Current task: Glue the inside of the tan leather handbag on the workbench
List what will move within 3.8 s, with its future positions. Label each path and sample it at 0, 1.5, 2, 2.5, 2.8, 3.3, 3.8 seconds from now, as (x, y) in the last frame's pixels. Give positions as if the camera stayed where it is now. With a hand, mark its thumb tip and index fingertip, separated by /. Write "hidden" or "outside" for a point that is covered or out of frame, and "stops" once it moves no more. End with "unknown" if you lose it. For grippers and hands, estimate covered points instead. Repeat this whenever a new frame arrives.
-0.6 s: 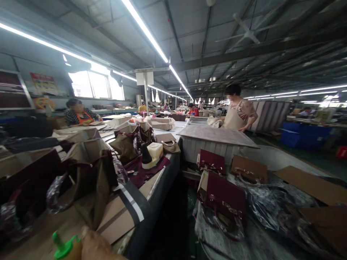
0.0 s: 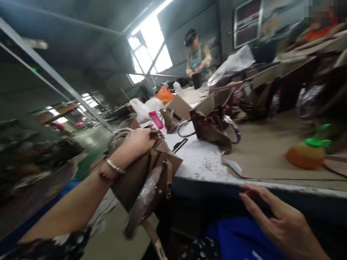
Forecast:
tan leather handbag with olive lining: (145, 181) (183, 150) (179, 177) (184, 171) (187, 172) (188, 163) (189, 171)
left hand: (159, 136)/(154, 138) (187, 134)/(185, 140) (189, 133)/(186, 139) (192, 131)/(189, 133) (189, 136)/(188, 130) (188, 177)/(195, 149) (190, 152)/(191, 152)

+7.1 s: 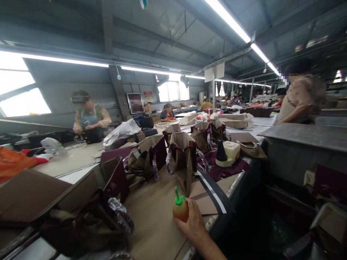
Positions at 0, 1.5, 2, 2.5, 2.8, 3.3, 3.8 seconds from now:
glue squeeze bottle with green nozzle: (181, 208) hidden hidden outside outside outside outside

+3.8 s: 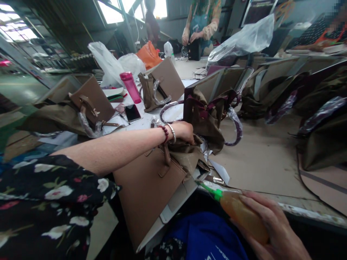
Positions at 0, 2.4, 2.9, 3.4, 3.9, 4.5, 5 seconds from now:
tan leather handbag with olive lining: (160, 184) (164, 177) (153, 167) (162, 153) (169, 144) (174, 134) (172, 137)
glue squeeze bottle with green nozzle: (241, 213) hidden (225, 249) (221, 225) (217, 206) (222, 204) (219, 196)
left hand: (195, 146)/(187, 135) (196, 146)/(188, 134) (180, 133)/(163, 121) (177, 111)/(157, 102) (183, 105)/(166, 96) (183, 88)/(164, 75) (175, 94)/(159, 86)

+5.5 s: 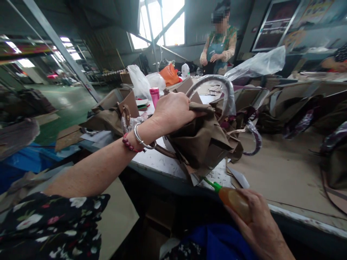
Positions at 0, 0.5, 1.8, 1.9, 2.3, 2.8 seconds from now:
tan leather handbag with olive lining: (198, 143) (193, 147) (172, 165) (171, 166) (170, 168) (169, 170)
glue squeeze bottle with green nozzle: (234, 202) (236, 194) (226, 206) (225, 212) (227, 207) hidden
left hand: (204, 112)/(185, 112) (197, 116)/(178, 120) (148, 152)/(139, 161) (147, 155)/(139, 162) (143, 160)/(143, 164) (146, 162)/(142, 168)
right hand: (232, 203)/(238, 190) (232, 199)/(238, 186) (222, 209)/(229, 198) (222, 213)/(228, 202) (224, 211)/(231, 200) unknown

